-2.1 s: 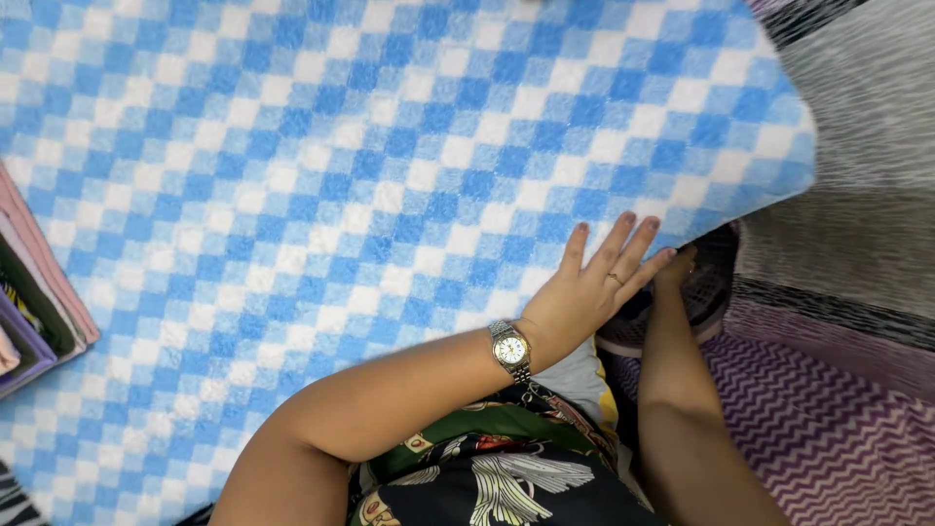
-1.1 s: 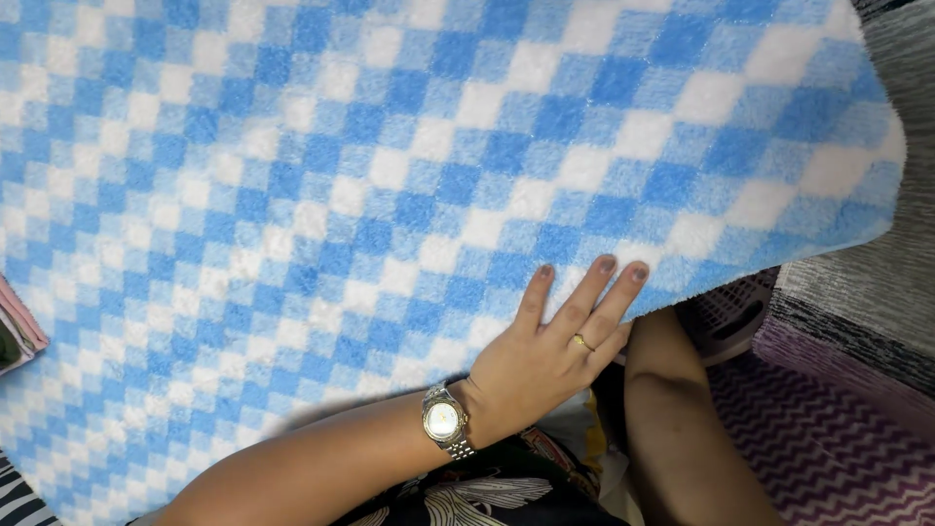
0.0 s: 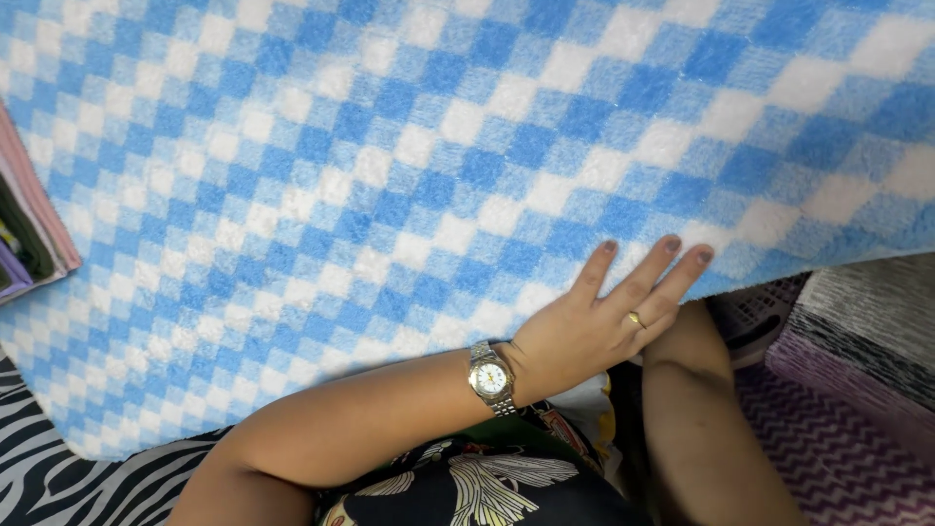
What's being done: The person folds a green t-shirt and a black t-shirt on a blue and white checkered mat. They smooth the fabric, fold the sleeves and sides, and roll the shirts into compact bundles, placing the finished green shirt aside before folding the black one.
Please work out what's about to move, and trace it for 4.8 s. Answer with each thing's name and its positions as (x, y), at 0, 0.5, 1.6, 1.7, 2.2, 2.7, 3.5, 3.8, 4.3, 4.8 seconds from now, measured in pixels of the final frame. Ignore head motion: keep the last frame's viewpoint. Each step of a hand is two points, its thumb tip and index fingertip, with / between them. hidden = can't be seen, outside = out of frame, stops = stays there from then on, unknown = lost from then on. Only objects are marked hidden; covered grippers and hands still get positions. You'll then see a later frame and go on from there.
black t-shirt with purple SWAG print: hidden (766, 318) (405, 400) (379, 442) (254, 133) (257, 123) (248, 213) (221, 229) (139, 315) (119, 414)
left hand: (632, 305)/(636, 286) (663, 375)/(718, 338) (275, 460)/(319, 364) (182, 491)/(228, 383) outside (436, 429)/(420, 378) (355, 371)/(320, 351) (332, 380)/(308, 378) (319, 423)/(255, 417) outside
right hand: (685, 208)/(675, 206) (850, 299)/(823, 283) (672, 360)/(684, 318) (774, 491)/(757, 416) (536, 240)/(576, 134) (553, 257)/(562, 228) (422, 355)/(386, 310) (427, 295)/(382, 271) (359, 380)/(293, 375) (508, 221)/(467, 188)

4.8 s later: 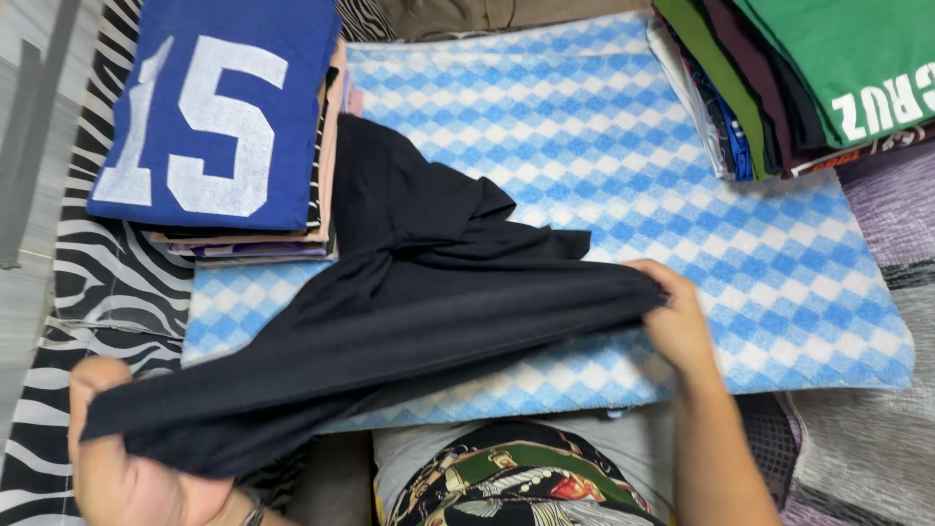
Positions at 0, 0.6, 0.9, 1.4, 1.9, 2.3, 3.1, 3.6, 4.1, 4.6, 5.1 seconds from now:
black t-shirt with purple SWAG print: (402, 285) (492, 85) (533, 186) (532, 240) (535, 236) (550, 241) (564, 223) (567, 203) (579, 247) (501, 291) (500, 290)
left hand: (134, 391)/(145, 398) (95, 131)/(67, 90) (261, 351)/(251, 327) (352, 420)/(380, 379) (414, 396)/(422, 370) (441, 351)/(435, 325) (477, 298)/(455, 270) (480, 264)/(468, 246) (518, 328)/(506, 289) (403, 259)/(414, 257) (398, 306)/(380, 323)
right hand: (632, 299)/(624, 271) outside (849, 274)/(834, 218) (813, 355)/(806, 338) (635, 384)/(647, 319) (471, 352)/(453, 322) (494, 293)/(477, 273) (517, 259)/(500, 242) (560, 320)/(581, 276) (566, 369)/(540, 327) (555, 312)/(569, 263)

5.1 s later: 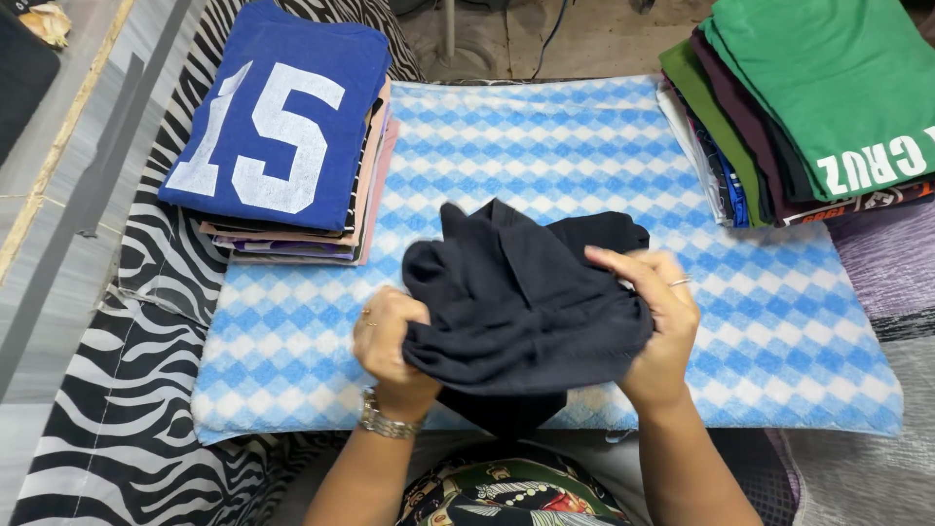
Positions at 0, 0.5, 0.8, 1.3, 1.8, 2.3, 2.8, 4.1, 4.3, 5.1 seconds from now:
black t-shirt with purple SWAG print: (526, 300) (516, 329) (533, 332) (523, 333) (503, 336) (514, 330) (615, 360) (552, 306) (528, 321) (521, 328)
left hand: (435, 305)/(415, 322) (455, 329)/(463, 291) (517, 435)/(532, 351) (468, 320)/(475, 286) (467, 378)/(503, 327) (506, 404)/(516, 331) (451, 289)/(443, 265) (473, 334)/(491, 297) (460, 350)/(490, 298) (475, 346)/(492, 314)
right hand: (574, 325)/(590, 280) (576, 342)/(559, 321) (568, 306)/(564, 291) (572, 359)/(570, 313) (554, 331)/(570, 283) (554, 390)/(547, 384) (706, 349)/(726, 301) (602, 242)/(612, 202) (574, 292)/(592, 241) (582, 347)/(593, 329)

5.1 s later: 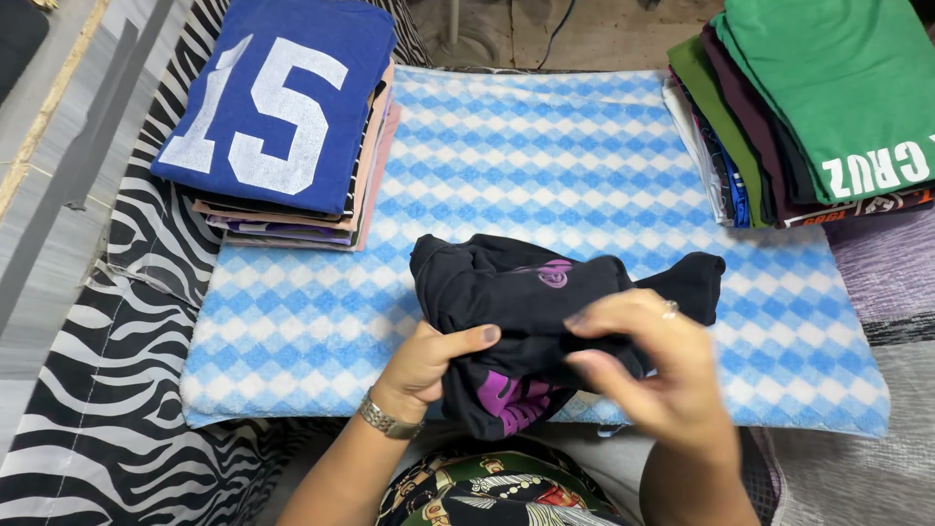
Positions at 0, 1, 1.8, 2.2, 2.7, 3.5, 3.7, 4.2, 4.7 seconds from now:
black t-shirt with purple SWAG print: (529, 319) (544, 325) (576, 321) (539, 158) (523, 251) (531, 255) (525, 254) (511, 288) (519, 267)
left hand: (483, 335)/(500, 304) (482, 326)/(509, 304) (407, 314)/(412, 269) (337, 182)/(342, 131) (583, 464)/(610, 404) (439, 270)/(462, 255) (375, 243)/(367, 236) (337, 400)/(315, 408) (344, 373)/(350, 362)
right hand: (596, 337)/(607, 320) (579, 296)/(576, 260) (749, 307)/(742, 300) (872, 61)/(852, 48) (711, 231)/(729, 210) (633, 394)/(635, 376) (761, 364)/(769, 370) (716, 413)/(722, 399) (706, 386)/(723, 390)

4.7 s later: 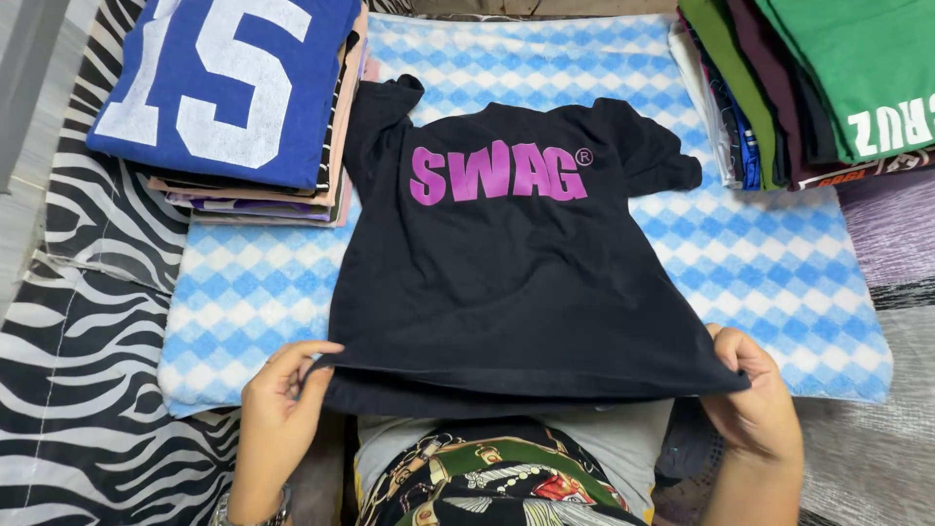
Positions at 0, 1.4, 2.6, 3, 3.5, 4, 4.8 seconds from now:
black t-shirt with purple SWAG print: (508, 248) (552, 248) (528, 194) (562, 118) (540, 217) stops
left hand: (321, 367)/(328, 355) (528, 414)/(517, 380) (308, 113)/(351, 57) (219, 232)/(239, 167) (381, 365)/(381, 350) (391, 356)/(367, 327) (465, 285)/(438, 237)
right hand: (707, 371)/(723, 375) (840, 359)/(820, 332) (817, 135)/(788, 102) outside (748, 370)/(737, 345) (724, 349)/(741, 337) (619, 268)/(632, 229)

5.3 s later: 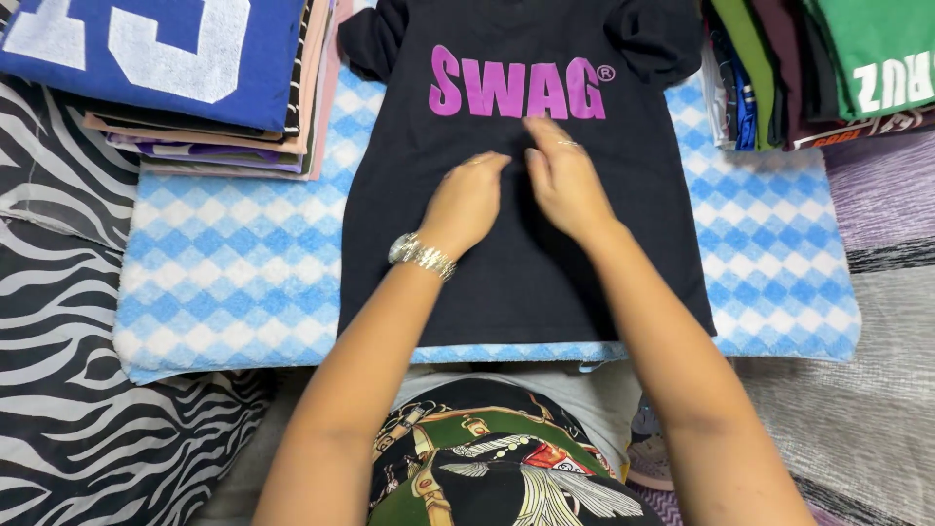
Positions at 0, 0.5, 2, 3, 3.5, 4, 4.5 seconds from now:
black t-shirt with purple SWAG print: (519, 168) (516, 158) (515, 162) (517, 168) (544, 155) (569, 168) (577, 290)
left hand: (490, 181)/(492, 161) (459, 162)/(456, 126) (453, 237)/(430, 182) (407, 282)/(379, 233) (422, 302)/(403, 264) (382, 93)/(387, 68) (251, 241)/(204, 201)
right hand: (543, 159)/(541, 127) (477, 195)/(466, 169) (562, 226)/(580, 183) (629, 261)/(656, 223) (447, 343)/(452, 261) (638, 343)/(650, 317) (778, 294)/(787, 308)

